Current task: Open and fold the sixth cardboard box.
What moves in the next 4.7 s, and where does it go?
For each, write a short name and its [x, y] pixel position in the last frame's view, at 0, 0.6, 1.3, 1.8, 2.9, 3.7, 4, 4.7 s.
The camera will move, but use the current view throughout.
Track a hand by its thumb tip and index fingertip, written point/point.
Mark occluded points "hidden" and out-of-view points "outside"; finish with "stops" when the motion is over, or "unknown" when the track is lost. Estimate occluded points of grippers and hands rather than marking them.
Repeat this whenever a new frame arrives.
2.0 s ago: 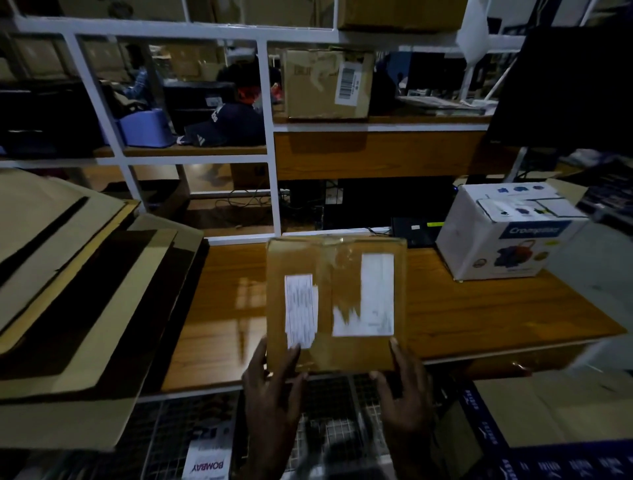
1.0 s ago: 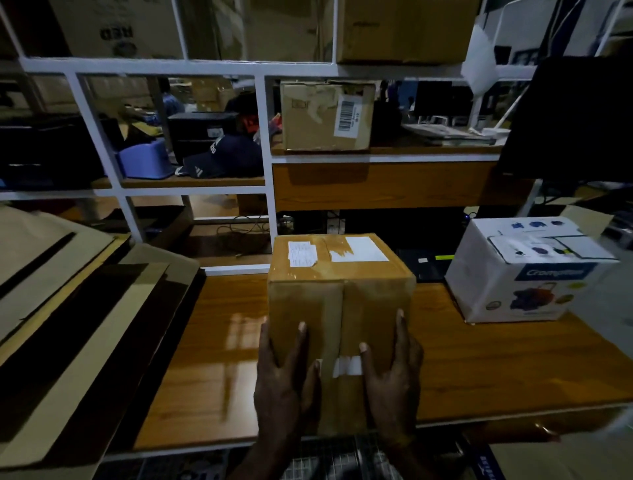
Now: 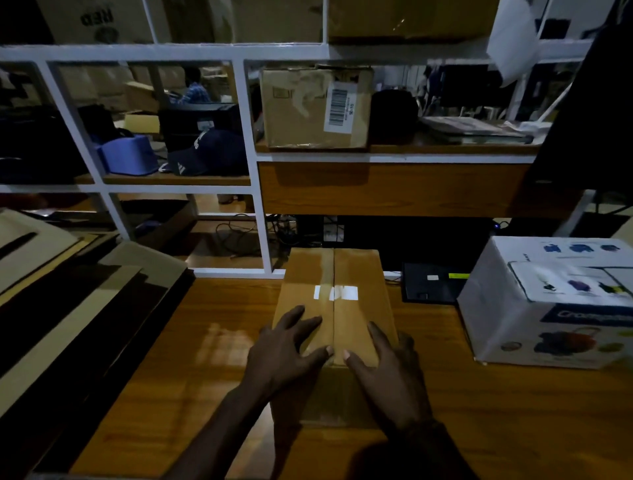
brown cardboard box with white labels: [332, 332] [321, 364] [308, 385] [344, 363] [330, 369] [345, 365] [332, 364] [325, 367]
left hand: [332, 352]/[317, 315] [318, 421]/[312, 356] [339, 378]/[343, 324] [382, 365]/[414, 333] [369, 343]/[372, 319] [320, 400]/[325, 372] [285, 408]/[275, 367] [256, 396]/[249, 374]
right hand: [346, 352]/[372, 316] [336, 413]/[354, 359] [352, 397]/[367, 342] [413, 392]/[447, 350] [389, 386]/[398, 355] [309, 366]/[304, 314] [274, 369]/[253, 313] [254, 372]/[237, 359]

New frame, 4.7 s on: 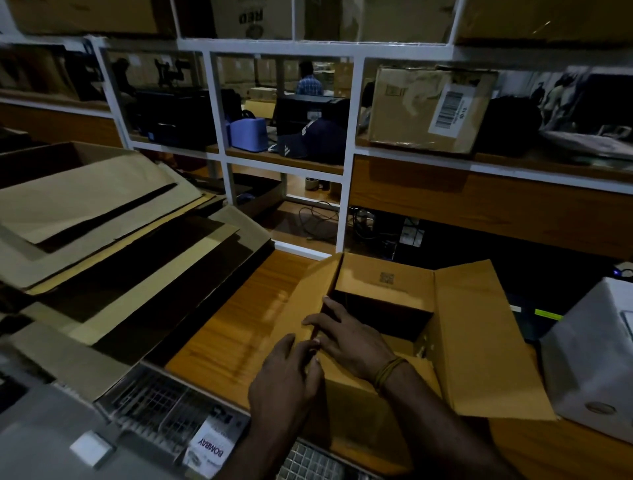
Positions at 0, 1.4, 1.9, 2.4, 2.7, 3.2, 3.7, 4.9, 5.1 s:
brown cardboard box with white labels: [381, 351] [388, 369] [375, 382] [374, 390] [381, 377] [393, 364] [403, 344] [393, 349] [392, 348]
left hand: [316, 354]/[312, 335] [326, 296]/[344, 339] [332, 426]/[337, 391] [324, 424]/[322, 402] [343, 392]/[342, 367] [362, 342]/[368, 304] [371, 279]/[390, 246] [377, 281]/[380, 255] [376, 291]/[373, 262]
right hand: [317, 335]/[304, 320] [379, 357]/[392, 346] [397, 444]/[393, 410] [377, 441]/[391, 439] [380, 393]/[396, 366] [395, 355]/[411, 306] [429, 308]/[436, 263] [438, 282]/[442, 267] [430, 300]/[449, 273]

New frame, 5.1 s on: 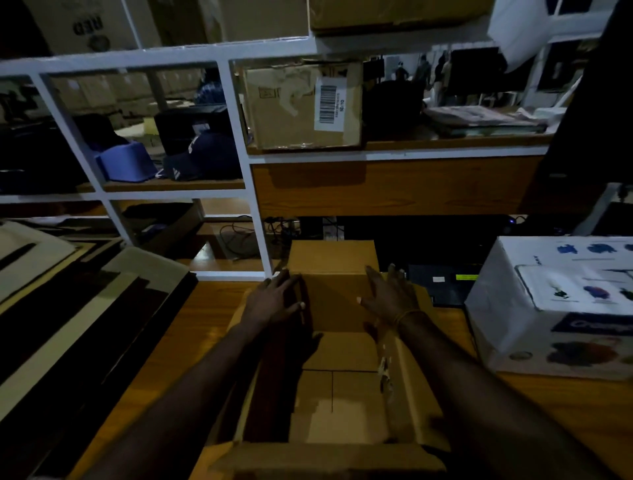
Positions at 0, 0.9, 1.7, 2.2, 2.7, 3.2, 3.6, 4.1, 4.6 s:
brown cardboard box with white labels: [331, 361] [314, 417] [314, 396] [275, 381] [19, 408] outside hidden hidden hidden
left hand: [302, 306]/[294, 275] [292, 449]/[286, 395] outside/[272, 435] [223, 478]/[222, 430] outside outside unknown
right hand: [357, 300]/[370, 267] [349, 476]/[380, 406] outside/[369, 449] [291, 479]/[315, 435] outside outside unknown

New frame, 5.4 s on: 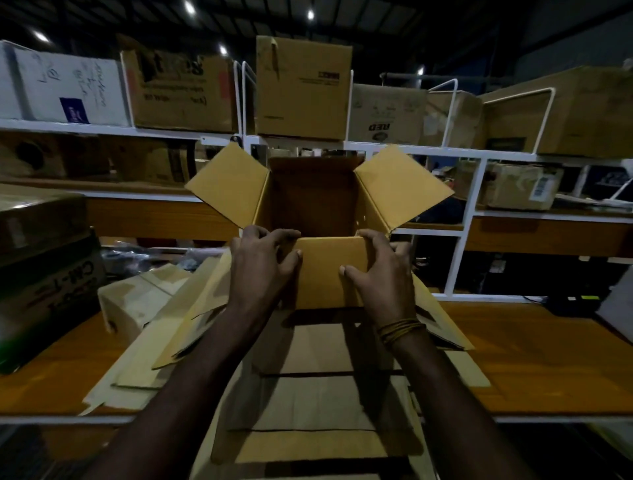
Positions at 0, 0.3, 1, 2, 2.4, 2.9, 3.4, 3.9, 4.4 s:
brown cardboard box with white labels: [316, 228] [318, 271] [325, 266] [328, 271] [328, 267] [330, 274] [323, 280] [305, 274] [305, 274]
left hand: [298, 251]/[293, 231] [307, 280]/[298, 272] [306, 262]/[301, 258] [313, 268]/[308, 269] unknown
right hand: [344, 266]/[366, 230] [342, 293]/[365, 267] [355, 272]/[357, 257] [353, 269]/[354, 260] [357, 262]/[346, 249] [351, 263]/[337, 250] [351, 251]/[346, 241] [378, 266]/[371, 255] [463, 324]/[457, 308]

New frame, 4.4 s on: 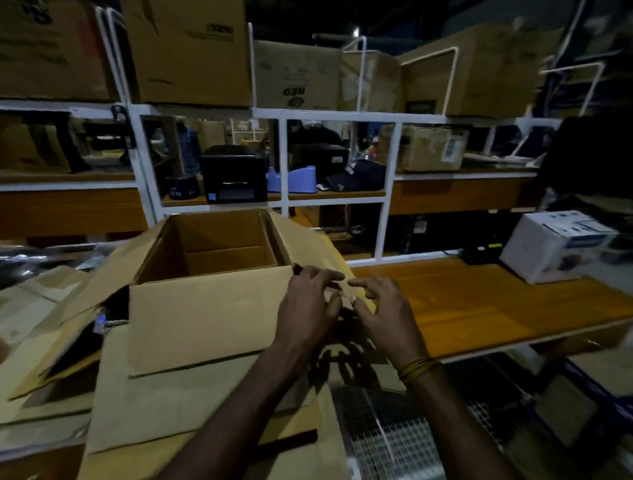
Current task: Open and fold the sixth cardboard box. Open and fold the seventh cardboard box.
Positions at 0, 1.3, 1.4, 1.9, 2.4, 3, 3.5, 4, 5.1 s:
white Crompton box: [556, 246] [556, 246] [556, 246] [556, 246] [569, 242] [571, 241] [565, 258] [518, 267] [504, 252]
left hand: [345, 291]/[350, 271] [552, 293]/[551, 279] [547, 283]/[547, 270] [549, 264]/[550, 249] [550, 229]/[555, 220] [566, 223]/[550, 218] [570, 244]/[558, 232] [528, 263]/[512, 249] [524, 261]/[507, 236]
right hand: [360, 296]/[355, 281] [568, 301]/[564, 287] [565, 288]/[562, 275] [566, 264]/[567, 251] [557, 238]/[566, 227] [564, 240]/[576, 231] [575, 258]/[592, 247] [545, 270]/[563, 253] [543, 258]/[535, 237]

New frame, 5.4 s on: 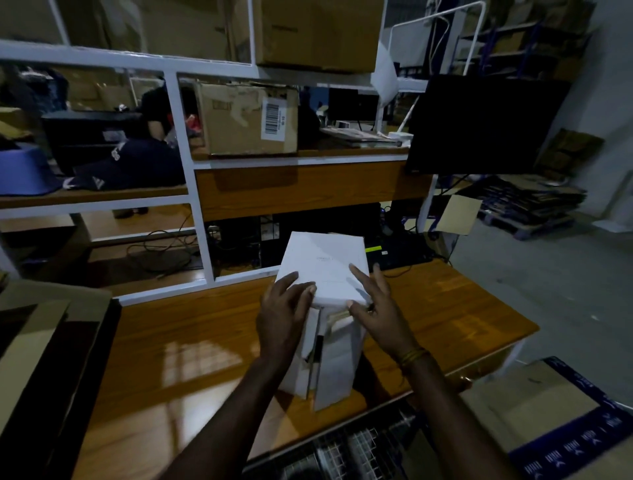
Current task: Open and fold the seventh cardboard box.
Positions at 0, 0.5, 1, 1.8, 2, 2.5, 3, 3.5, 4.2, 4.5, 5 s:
white Crompton box: [322, 309] [322, 305] [322, 295] [312, 326] [314, 324] [322, 321] [319, 322] [319, 322] [315, 325] [312, 326] [308, 323]
left hand: [309, 288]/[312, 281] [312, 329]/[275, 288] [313, 258]/[301, 236] [295, 282]/[284, 274] [313, 278]/[308, 260] [335, 292]/[366, 272] [336, 295]/[363, 285] [333, 295]/[362, 281] [314, 294]/[306, 271] [300, 277]/[298, 273] [240, 275]/[237, 272]
right hand: [348, 300]/[351, 269] [333, 318]/[369, 295] [335, 259]/[351, 235] [305, 294]/[328, 271] [328, 276]/[334, 257] [381, 276]/[388, 265] [360, 292]/[369, 313] [356, 291]/[357, 317] [333, 299]/[330, 283] [299, 315]/[296, 289] [280, 316]/[253, 288]

